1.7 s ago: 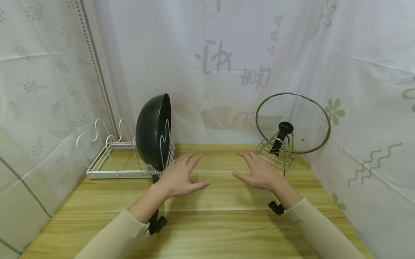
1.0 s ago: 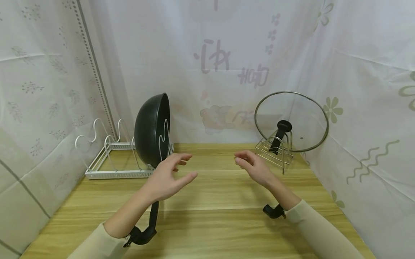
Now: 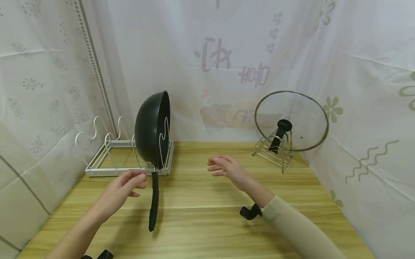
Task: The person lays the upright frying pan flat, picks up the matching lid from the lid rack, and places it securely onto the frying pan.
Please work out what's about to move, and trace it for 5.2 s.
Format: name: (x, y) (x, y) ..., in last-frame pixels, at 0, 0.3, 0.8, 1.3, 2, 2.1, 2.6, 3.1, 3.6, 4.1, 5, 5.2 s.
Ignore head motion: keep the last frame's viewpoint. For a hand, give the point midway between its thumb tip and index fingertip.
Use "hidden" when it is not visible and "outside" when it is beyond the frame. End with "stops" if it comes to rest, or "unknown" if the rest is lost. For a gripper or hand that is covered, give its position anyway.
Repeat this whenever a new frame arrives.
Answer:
black frying pan: (153, 132) (153, 132) (153, 132) (153, 132) (153, 131) (153, 131) (153, 131) (153, 131) (153, 131) (153, 131) (153, 124) (153, 122)
left hand: (139, 174) (141, 185) (152, 198) (157, 200) (157, 205) (157, 205) (157, 207) (156, 208) (155, 210) (155, 210) (154, 206) (153, 206)
right hand: (205, 161) (196, 162) (182, 165) (158, 173) (140, 175) (140, 174) (140, 173) (143, 174) (143, 175) (143, 175) (142, 172) (141, 171)

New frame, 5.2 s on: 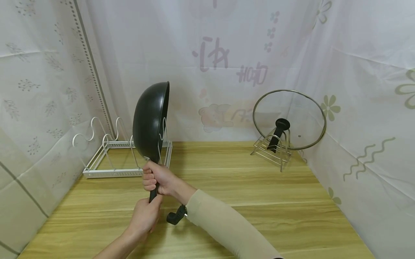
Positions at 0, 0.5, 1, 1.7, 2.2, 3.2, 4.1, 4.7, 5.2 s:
black frying pan: (151, 123) (149, 117) (146, 110) (144, 101) (145, 96) (155, 92) (169, 89) (180, 94) (189, 100)
left hand: (153, 207) (152, 205) (151, 203) (150, 199) (152, 198) (161, 196) (169, 193) (171, 191) (173, 189)
right hand: (140, 172) (139, 170) (137, 167) (136, 162) (137, 160) (146, 156) (158, 151) (165, 148) (171, 145)

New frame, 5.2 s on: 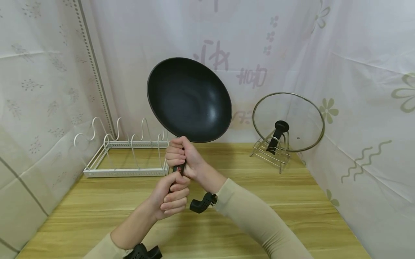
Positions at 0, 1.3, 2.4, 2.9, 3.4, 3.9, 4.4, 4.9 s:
black frying pan: (189, 101) (201, 110) (209, 121) (212, 125) (213, 127) (215, 130) (215, 132) (214, 134)
left hand: (173, 188) (178, 180) (184, 181) (188, 184) (189, 187) (190, 189) (191, 192) (192, 195)
right hand: (172, 145) (183, 142) (191, 147) (193, 151) (195, 154) (196, 156) (196, 159) (196, 162)

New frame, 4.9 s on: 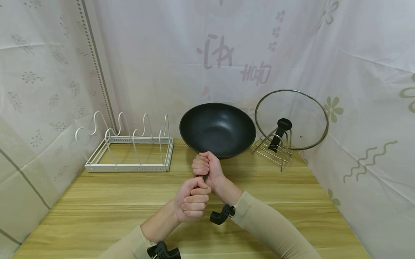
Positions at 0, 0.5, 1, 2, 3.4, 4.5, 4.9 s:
black frying pan: (217, 131) (217, 135) (216, 138) (218, 143) (219, 146) stops
right hand: (198, 159) (198, 162) (198, 165) (199, 167) (201, 170) (199, 169) (197, 170)

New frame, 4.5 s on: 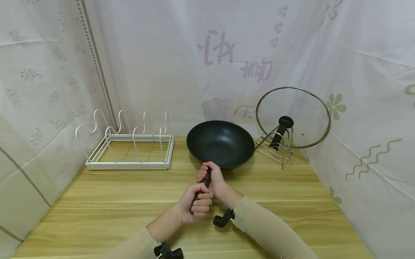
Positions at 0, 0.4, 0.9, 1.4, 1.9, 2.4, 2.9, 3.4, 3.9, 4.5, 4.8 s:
left hand: (198, 196) (200, 196) (204, 191) (190, 190) (183, 186) (190, 181) (202, 184) (202, 185) (202, 185) (199, 184) (196, 183)
right hand: (200, 168) (198, 169) (199, 172) (207, 177) (223, 181) (249, 161) (252, 148) stops

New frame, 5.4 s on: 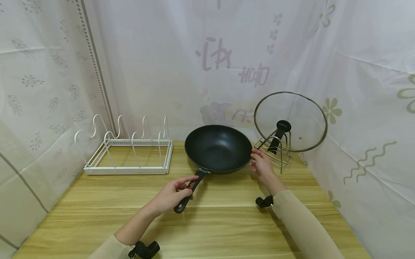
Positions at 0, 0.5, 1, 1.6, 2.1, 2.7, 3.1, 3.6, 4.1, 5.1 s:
left hand: (190, 184) (185, 182) (182, 181) (178, 178) (175, 177) (172, 175) (170, 174) (168, 172) (166, 170) (164, 168)
right hand: (247, 152) (247, 154) (246, 155) (245, 156) (244, 158) (244, 160) (243, 160) (242, 161) stops

